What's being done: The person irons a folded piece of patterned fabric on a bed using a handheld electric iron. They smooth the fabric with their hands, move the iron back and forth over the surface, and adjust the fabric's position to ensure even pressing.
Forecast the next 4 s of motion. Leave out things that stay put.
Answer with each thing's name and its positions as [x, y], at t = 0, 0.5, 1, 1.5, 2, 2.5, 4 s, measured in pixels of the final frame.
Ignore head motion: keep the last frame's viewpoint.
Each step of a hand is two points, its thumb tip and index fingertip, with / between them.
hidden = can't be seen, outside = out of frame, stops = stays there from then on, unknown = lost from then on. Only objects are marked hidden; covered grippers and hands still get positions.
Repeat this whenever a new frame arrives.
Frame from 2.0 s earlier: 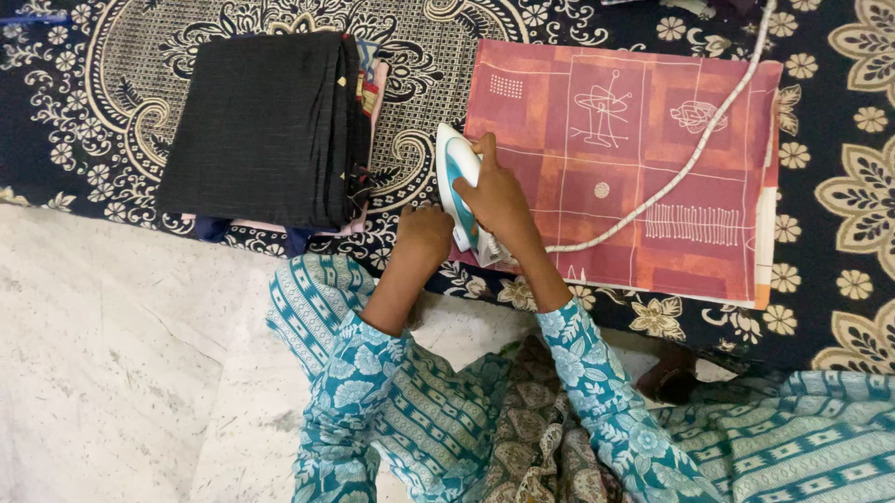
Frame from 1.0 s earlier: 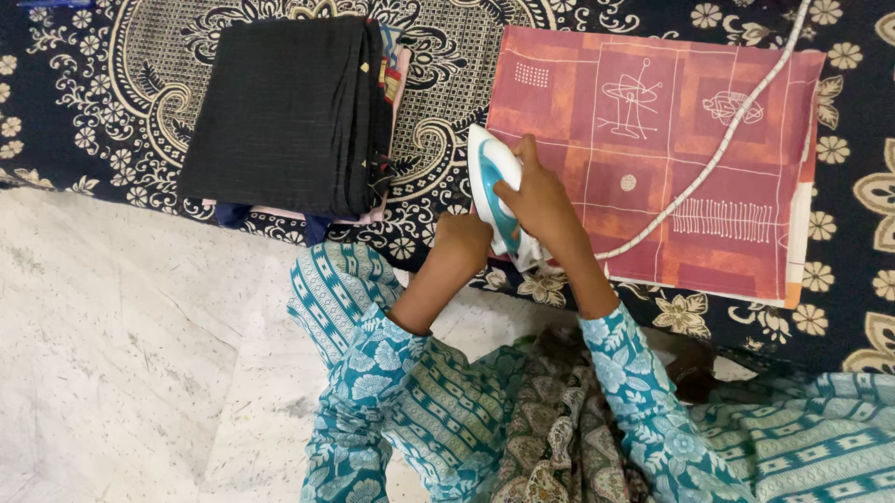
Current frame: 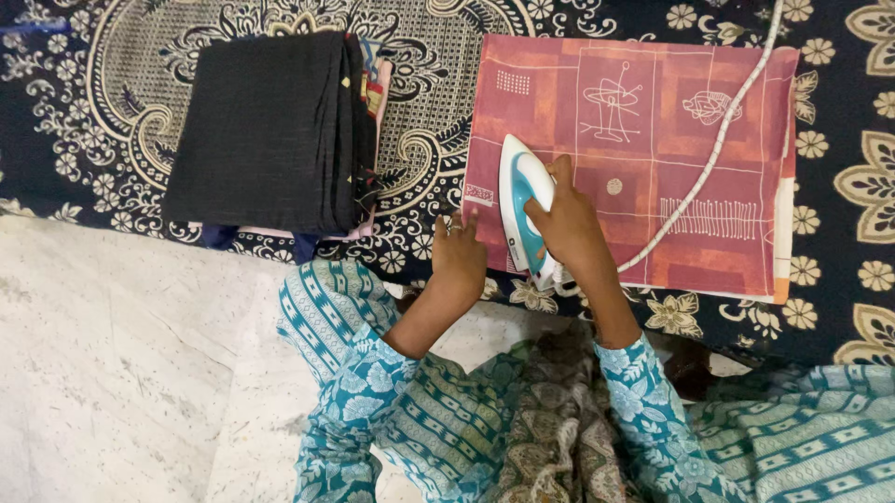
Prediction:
white and teal electric iron: [529, 207] [554, 194] [576, 189] [605, 175] [641, 180] [697, 192] [765, 232]
left hand: [471, 268]/[469, 254] [468, 268]/[472, 249] [468, 266]/[473, 248] [467, 253]/[474, 223] [465, 254]/[472, 224] [467, 257]/[471, 225] [471, 268]/[470, 240]
right hand: [526, 202]/[547, 175] [552, 190]/[573, 161] [575, 179]/[602, 143] [610, 169]/[636, 145] [649, 168]/[677, 143] [709, 178]/[742, 155] [787, 222]/[826, 208]

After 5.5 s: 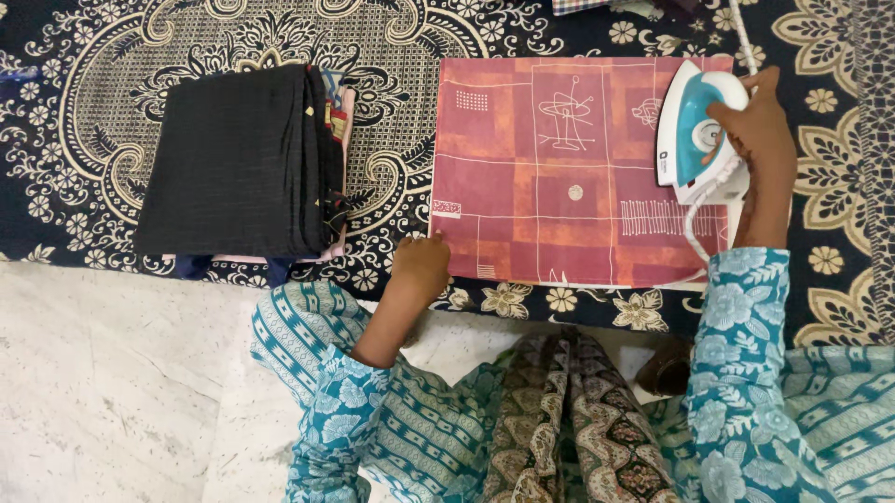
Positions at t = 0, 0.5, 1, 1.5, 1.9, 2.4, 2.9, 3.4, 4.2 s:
white and teal electric iron: [701, 130] [687, 136] [666, 151] [639, 161] [623, 141] [589, 139] [556, 141] [526, 151] [474, 123]
pink and orange patterned fabric: [585, 170] [587, 170] [583, 173] [572, 176] [570, 181] [572, 181] [573, 187] [568, 183] [573, 176]
right hand: [710, 109]/[748, 91] [702, 121]/[731, 98] [680, 138]/[711, 118] [658, 153]/[681, 128] [632, 123]/[660, 100] [593, 119]/[620, 94] [556, 119]/[580, 91] [527, 134]/[545, 106] [469, 104]/[487, 74]

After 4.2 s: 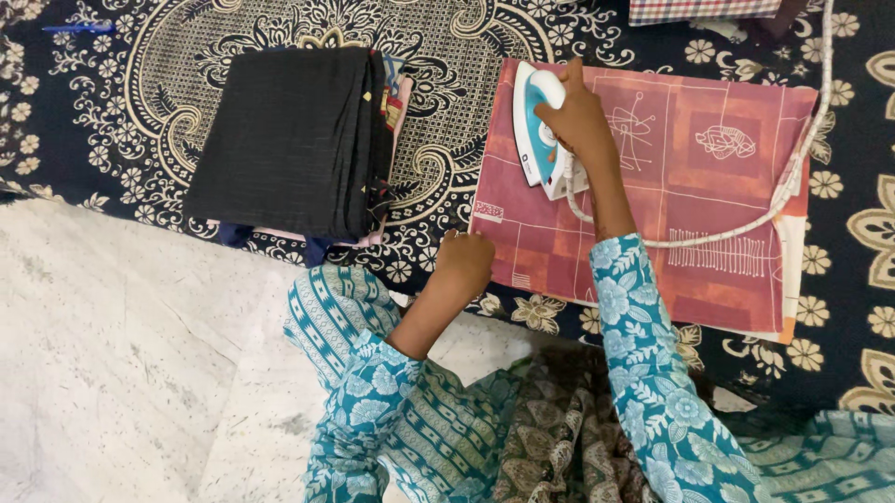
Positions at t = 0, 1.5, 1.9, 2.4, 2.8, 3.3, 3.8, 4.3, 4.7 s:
white and teal electric iron: [543, 127] [851, 146] outside outside stops
pink and orange patterned fabric: [640, 193] [672, 204] [684, 209] [684, 209] [693, 191] [673, 183] [668, 202] [714, 211] [863, 218]
left hand: [484, 273]/[479, 262] [493, 266]/[487, 251] [494, 258]/[485, 246] [614, 233]/[594, 224] [810, 123]/[810, 88] [868, 79]/[880, 43] [871, 23]/[850, 7] outside outside
right hand: [538, 108]/[561, 80] [868, 111]/outside outside [777, 256]/[838, 244] [763, 256]/[821, 241] [764, 250]/[813, 204] [786, 250]/[842, 208] [789, 264]/[804, 261] outside

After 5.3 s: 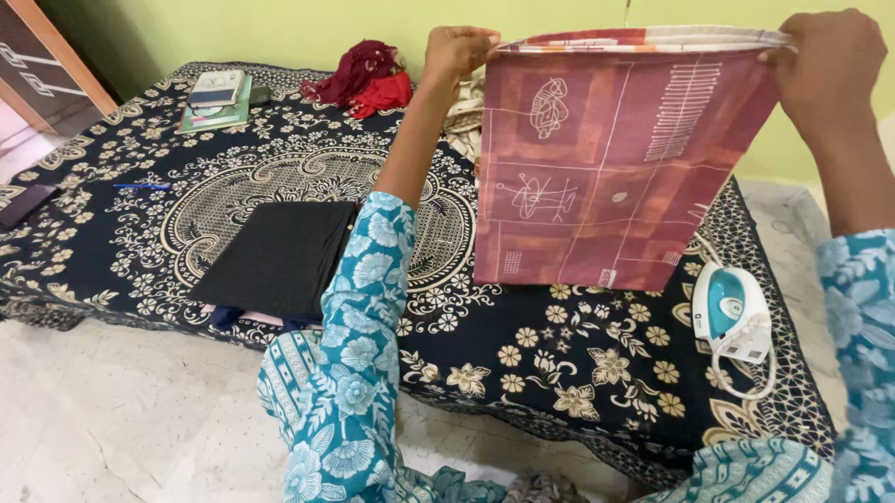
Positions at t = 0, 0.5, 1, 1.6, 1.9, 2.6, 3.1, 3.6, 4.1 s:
white and teal electric iron: [730, 309] [730, 309] [730, 309] [730, 309] [730, 309] [730, 309] [730, 309] [730, 309] [745, 323]
pink and orange patterned fabric: [615, 161] [622, 129] [574, 301] [576, 361] [574, 332] [578, 321] [580, 329] [574, 318] [577, 326]
left hand: [489, 42]/[493, 37] [488, 75]/[490, 65] [460, 350]/[467, 349] [426, 440]/[451, 428] [457, 347]/[471, 341] [506, 253]/[500, 253] [502, 264]/[496, 261] [467, 329]/[467, 312] [479, 339]/[465, 349]
right hand: [781, 68]/[792, 59] [795, 74]/[793, 73] [700, 398]/[701, 392] [693, 497]/[673, 483] [691, 382]/[679, 373] [662, 301]/[662, 296] [657, 302]/[666, 295] [767, 340]/[818, 319] [768, 346]/[797, 334]

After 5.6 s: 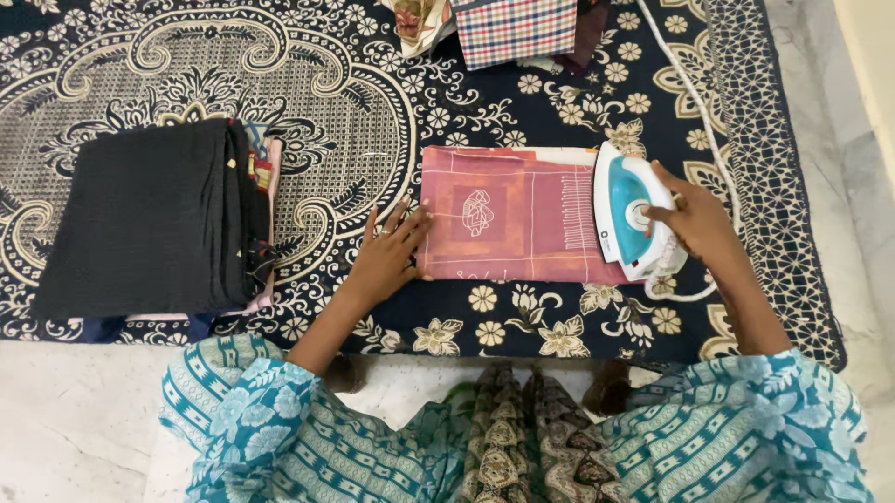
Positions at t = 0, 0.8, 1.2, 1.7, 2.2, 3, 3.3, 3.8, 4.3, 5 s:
white and teal electric iron: [636, 212] [618, 226] [605, 208] [590, 210] [569, 220] [539, 225] [520, 227] [505, 237] [488, 234] [466, 222]
right hand: [646, 214]/[659, 164] [626, 223]/[628, 178] [611, 198]/[619, 157] [598, 201]/[605, 158] [572, 213]/[576, 167] [538, 213]/[544, 167] [524, 215]/[531, 170] [506, 225]/[508, 181] [487, 226]/[483, 181] [461, 212]/[460, 169]

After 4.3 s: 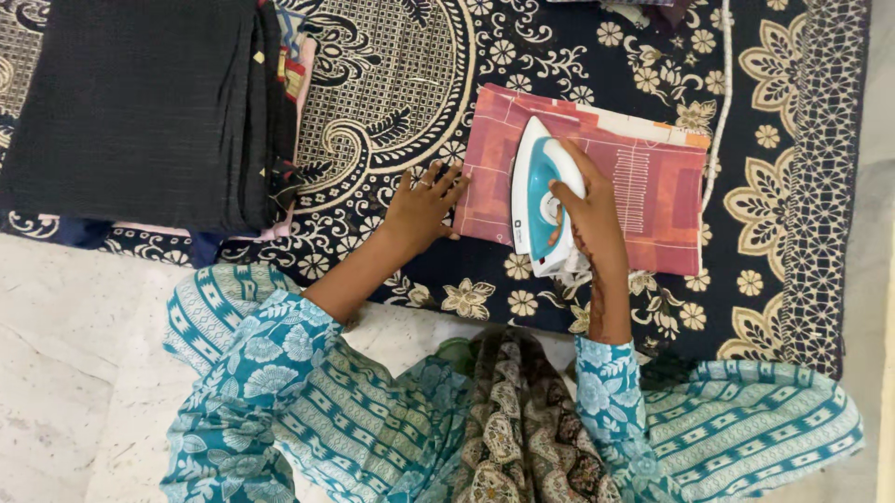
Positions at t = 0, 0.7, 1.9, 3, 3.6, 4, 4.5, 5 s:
white and teal electric iron: [548, 196] [525, 178] [481, 168] [479, 176] [486, 168] [496, 162] [497, 182] [503, 189]
left hand: [453, 239]/[466, 176] [454, 237]/[466, 176] [458, 235]/[448, 161] [453, 226]/[443, 161] [455, 228]/[442, 161] [455, 229]/[440, 160] [454, 232]/[462, 169] [453, 234]/[462, 169]
right hand: [551, 187]/[558, 139] [528, 167]/[534, 120] [485, 149]/[491, 104] [482, 157]/[483, 103] [491, 145]/[499, 99] [503, 135]/[512, 92] [506, 163]/[512, 115] [512, 170]/[518, 123]

